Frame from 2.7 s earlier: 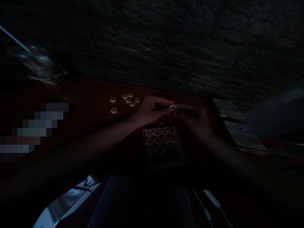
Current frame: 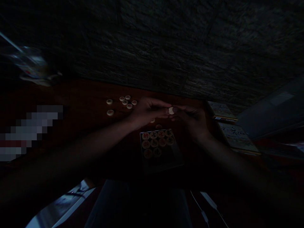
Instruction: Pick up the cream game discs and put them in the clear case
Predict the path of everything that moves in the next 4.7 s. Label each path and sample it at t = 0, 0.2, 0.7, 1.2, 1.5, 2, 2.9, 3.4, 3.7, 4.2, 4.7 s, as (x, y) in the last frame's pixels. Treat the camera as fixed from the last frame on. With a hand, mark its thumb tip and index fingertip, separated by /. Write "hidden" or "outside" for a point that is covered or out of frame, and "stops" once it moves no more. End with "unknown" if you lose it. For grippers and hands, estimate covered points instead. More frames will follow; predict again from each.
cream game disc with red character: (171, 110) (172, 111) (172, 110) (173, 109) (172, 111) (171, 110) (167, 144) (164, 152) (164, 152) (162, 150) (162, 150)
left hand: (174, 111)/(174, 106) (174, 111)/(174, 106) (176, 116)/(175, 108) (176, 113)/(174, 107) (175, 110)/(174, 108) (174, 109)/(175, 109) (165, 102)/(167, 108) (166, 102)/(167, 109) (165, 103)/(167, 109) (164, 103)/(167, 109) (145, 84)/(149, 90)
right hand: (172, 109)/(171, 109) (170, 112)/(172, 109) (171, 109)/(172, 111) (174, 107)/(173, 109) (172, 109)/(173, 109) (171, 116)/(170, 105) (175, 147)/(169, 144) (173, 154)/(162, 153) (177, 159)/(161, 156) (178, 156)/(161, 155) (165, 100)/(162, 100)

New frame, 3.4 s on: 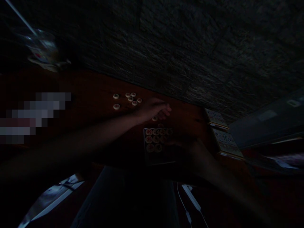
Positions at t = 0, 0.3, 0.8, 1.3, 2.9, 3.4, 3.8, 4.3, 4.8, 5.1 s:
cream game disc with red character: (134, 103) (134, 103) (134, 103) hidden (135, 103) (148, 102) (163, 110) (164, 108) stops
left hand: (170, 104)/(171, 110) (169, 104)/(170, 111) (169, 104)/(170, 110) (153, 84)/(156, 91) (137, 104)/(135, 103) (147, 106)/(148, 105) (161, 115)/(164, 112) (166, 109)/(165, 107) (168, 111)/(168, 107) (169, 108)/(166, 106)
right hand: (171, 151)/(163, 149) (174, 156)/(161, 152) (175, 153)/(161, 151) (169, 102)/(166, 102) (172, 108)/(168, 108) (172, 107)/(169, 107) (163, 107)/(163, 105) (165, 108)/(164, 106) (166, 106)/(164, 108) (164, 109)/(163, 107)

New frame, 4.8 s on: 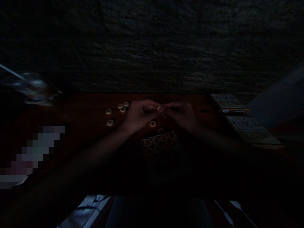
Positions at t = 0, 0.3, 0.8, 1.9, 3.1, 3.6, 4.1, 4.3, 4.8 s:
left hand: (164, 112)/(163, 108) (163, 109)/(160, 107) (166, 112)/(163, 107) (164, 108)/(162, 104) (159, 106)/(159, 102) (161, 107)/(160, 104) (163, 112)/(161, 104) stops

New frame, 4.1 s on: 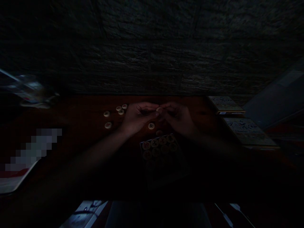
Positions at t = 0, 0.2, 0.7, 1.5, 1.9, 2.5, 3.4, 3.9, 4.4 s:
cream game disc with red character: (159, 110) (159, 111) (159, 110) (159, 112) (158, 110) (159, 111) (158, 110) (161, 112) (173, 132)
left hand: (162, 114)/(159, 107) (162, 114)/(160, 108) (161, 114)/(160, 106) (164, 115)/(162, 110) (161, 108)/(159, 106) (162, 114)/(160, 108) (158, 109)/(159, 105) (159, 108)/(159, 107) (165, 115)/(167, 118)
right hand: (158, 110)/(158, 110) (158, 109)/(159, 112) (157, 111)/(158, 111) (158, 110)/(160, 115) (157, 113)/(157, 109) (158, 110)/(158, 113) (157, 115)/(156, 108) (160, 116)/(159, 111) (175, 137)/(172, 133)

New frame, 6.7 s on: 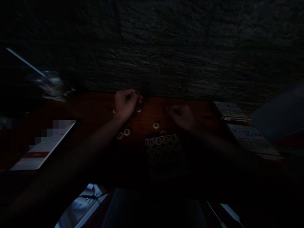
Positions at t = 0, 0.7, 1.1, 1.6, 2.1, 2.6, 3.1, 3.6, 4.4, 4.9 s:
left hand: (138, 94)/(141, 99) (118, 84)/(122, 87) (123, 87)/(128, 91) (134, 104)/(137, 105) (136, 106)/(139, 106) (137, 108)/(140, 107) (138, 109)/(140, 107) (138, 108)/(140, 108) (135, 106)/(140, 106) (133, 101)/(136, 101)

